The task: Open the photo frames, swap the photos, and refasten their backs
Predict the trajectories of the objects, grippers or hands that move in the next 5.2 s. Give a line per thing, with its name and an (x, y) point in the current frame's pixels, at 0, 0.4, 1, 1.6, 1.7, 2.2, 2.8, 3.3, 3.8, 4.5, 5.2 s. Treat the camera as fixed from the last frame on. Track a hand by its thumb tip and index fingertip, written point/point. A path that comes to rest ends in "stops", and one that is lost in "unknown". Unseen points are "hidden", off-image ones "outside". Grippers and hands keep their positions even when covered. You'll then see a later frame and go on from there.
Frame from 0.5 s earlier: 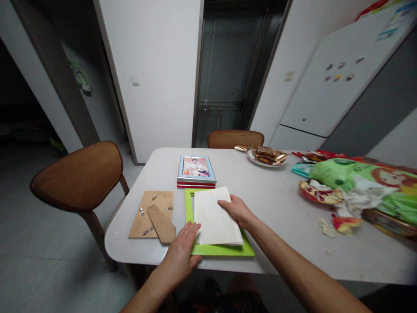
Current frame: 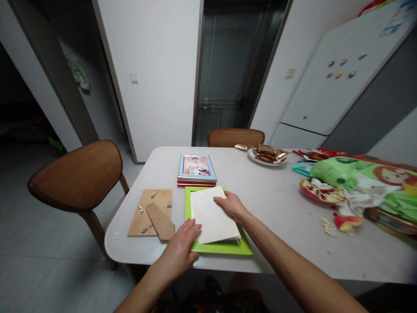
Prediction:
brown backing board with stand: (150, 212) (150, 212) (150, 212) (150, 212) (150, 212) (152, 213) (159, 197) (211, 214) stops
left hand: (192, 254)/(201, 226) (192, 253)/(202, 230) (197, 255)/(208, 236) (204, 251)/(206, 228) (206, 252)/(207, 229) (158, 234)/(156, 214) (154, 223)/(152, 205) (203, 239)/(202, 223) (209, 253)/(204, 227) (208, 252)/(204, 232) (205, 252)/(203, 239)
right hand: (216, 198)/(215, 193) (218, 196)/(216, 192) (217, 200)/(221, 191) (217, 217)/(215, 209) (213, 218)/(214, 207) (181, 222)/(180, 214) (174, 216)/(169, 204) (227, 231)/(219, 219) (227, 214)/(223, 208) (217, 239)/(208, 233) (201, 215)/(196, 214)

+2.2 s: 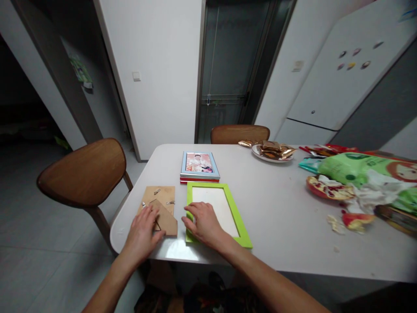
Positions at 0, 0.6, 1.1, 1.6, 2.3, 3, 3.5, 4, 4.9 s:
lime green picture frame: (214, 213) (214, 213) (214, 213) (214, 213) (214, 213) (214, 213) (214, 213) (214, 213) (220, 207)
brown backing board with stand: (155, 209) (163, 193) (213, 211) (213, 210) (213, 210) (213, 210) (213, 210) (213, 210) (219, 205)
left hand: (162, 230)/(159, 211) (157, 219)/(155, 201) (206, 235)/(205, 220) (212, 248)/(208, 223) (211, 247)/(207, 228) (208, 248)/(206, 235) (208, 248)/(206, 235) (208, 248)/(205, 236) (213, 237)/(208, 220)
right hand: (184, 218)/(184, 210) (177, 212)/(172, 200) (230, 227)/(222, 216) (231, 211)/(226, 205) (220, 235)/(211, 229) (204, 212)/(199, 210) (202, 212)/(199, 211) (206, 188)/(207, 190) (245, 190)/(238, 193)

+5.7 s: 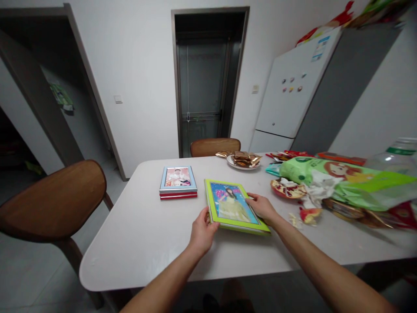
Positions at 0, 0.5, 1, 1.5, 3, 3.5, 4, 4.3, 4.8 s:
light blue picture frame: (178, 178) (178, 178) (176, 181) (185, 190) (187, 234) stops
left hand: (218, 223)/(214, 205) (221, 225)/(217, 212) (172, 201)/(171, 201) (181, 218)/(178, 204) (168, 243)/(166, 225) (164, 243)/(165, 225) stops
right hand: (246, 199)/(246, 194) (244, 196)/(245, 193) (181, 195)/(180, 191) (194, 190)/(193, 183) (194, 222)/(191, 218) (171, 227)/(173, 229) (181, 211)/(179, 208) (184, 231)/(178, 224) (186, 246)/(181, 233)

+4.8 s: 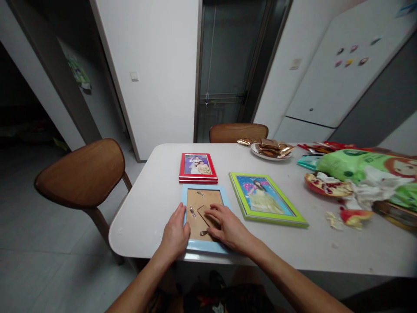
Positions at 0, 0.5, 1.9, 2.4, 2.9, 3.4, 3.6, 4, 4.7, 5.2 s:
brown backing board with stand: (207, 215) (199, 206) (157, 217) stops
pink portrait photo with beige backing card: hidden hidden (203, 198) (173, 209) (175, 212) (188, 196) (206, 203) (210, 213) stops
left hand: (185, 223)/(185, 206) (187, 208)/(188, 204) (205, 223)/(212, 202) (157, 222)/(154, 211) (178, 234)/(175, 214) (177, 206)/(177, 193) (190, 213)/(185, 198) (200, 237)/(198, 217) (198, 238)/(201, 219) (149, 246)/(148, 226)
right hand: (208, 229)/(203, 216) (204, 217)/(198, 203) (227, 202)/(230, 186) (227, 210)/(225, 202) (195, 211)/(192, 195) (203, 197)/(203, 189) (217, 200)/(214, 189) (222, 202)/(221, 189) (214, 206)/(214, 198) (162, 244)/(159, 222)

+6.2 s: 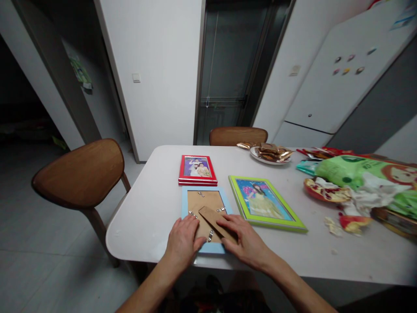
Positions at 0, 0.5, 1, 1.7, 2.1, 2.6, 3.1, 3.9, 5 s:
light blue picture frame: (208, 218) (208, 218) (208, 218) (208, 218) (208, 218) (208, 218) (208, 218) (208, 218) (269, 196)
left hand: (202, 238)/(202, 222) (209, 255)/(200, 227) (208, 255)/(200, 228) (207, 255)/(199, 230) (205, 257)/(202, 231) (204, 257)/(199, 237) (204, 255)/(199, 238) (202, 255)/(196, 243) (247, 212)/(237, 192)
right hand: (225, 238)/(215, 223) (222, 218)/(218, 209) (217, 223)/(215, 213) (214, 247)/(203, 231) (195, 220)/(189, 218) (205, 225)/(198, 225) (217, 239)/(207, 241) (201, 191)/(201, 193) unknown

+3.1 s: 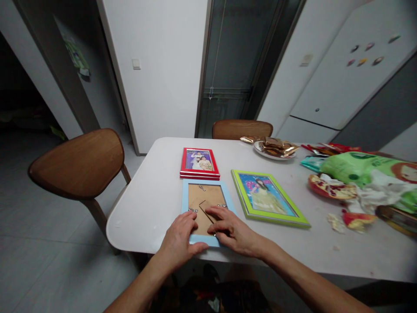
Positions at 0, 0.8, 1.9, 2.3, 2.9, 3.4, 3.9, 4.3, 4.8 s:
light blue picture frame: (208, 211) (208, 211) (278, 190) (272, 191) (271, 195) stops
pink portrait photo with beige backing card: hidden hidden (281, 189) (272, 189) (270, 193) stops
red picture frame with purple photo: (199, 161) (199, 161) (199, 161) (199, 161) (200, 160) (204, 177) (200, 181) (207, 212) (205, 212)
left hand: (206, 248)/(200, 231) (203, 247)/(198, 236) (253, 207)/(243, 186) (256, 210)/(251, 194) (203, 193)/(196, 185) (193, 190)/(189, 184) (193, 206)/(189, 191) (215, 248)/(227, 235) (199, 248)/(198, 221)
right hand: (219, 232)/(209, 234) (203, 184)/(203, 186) unknown

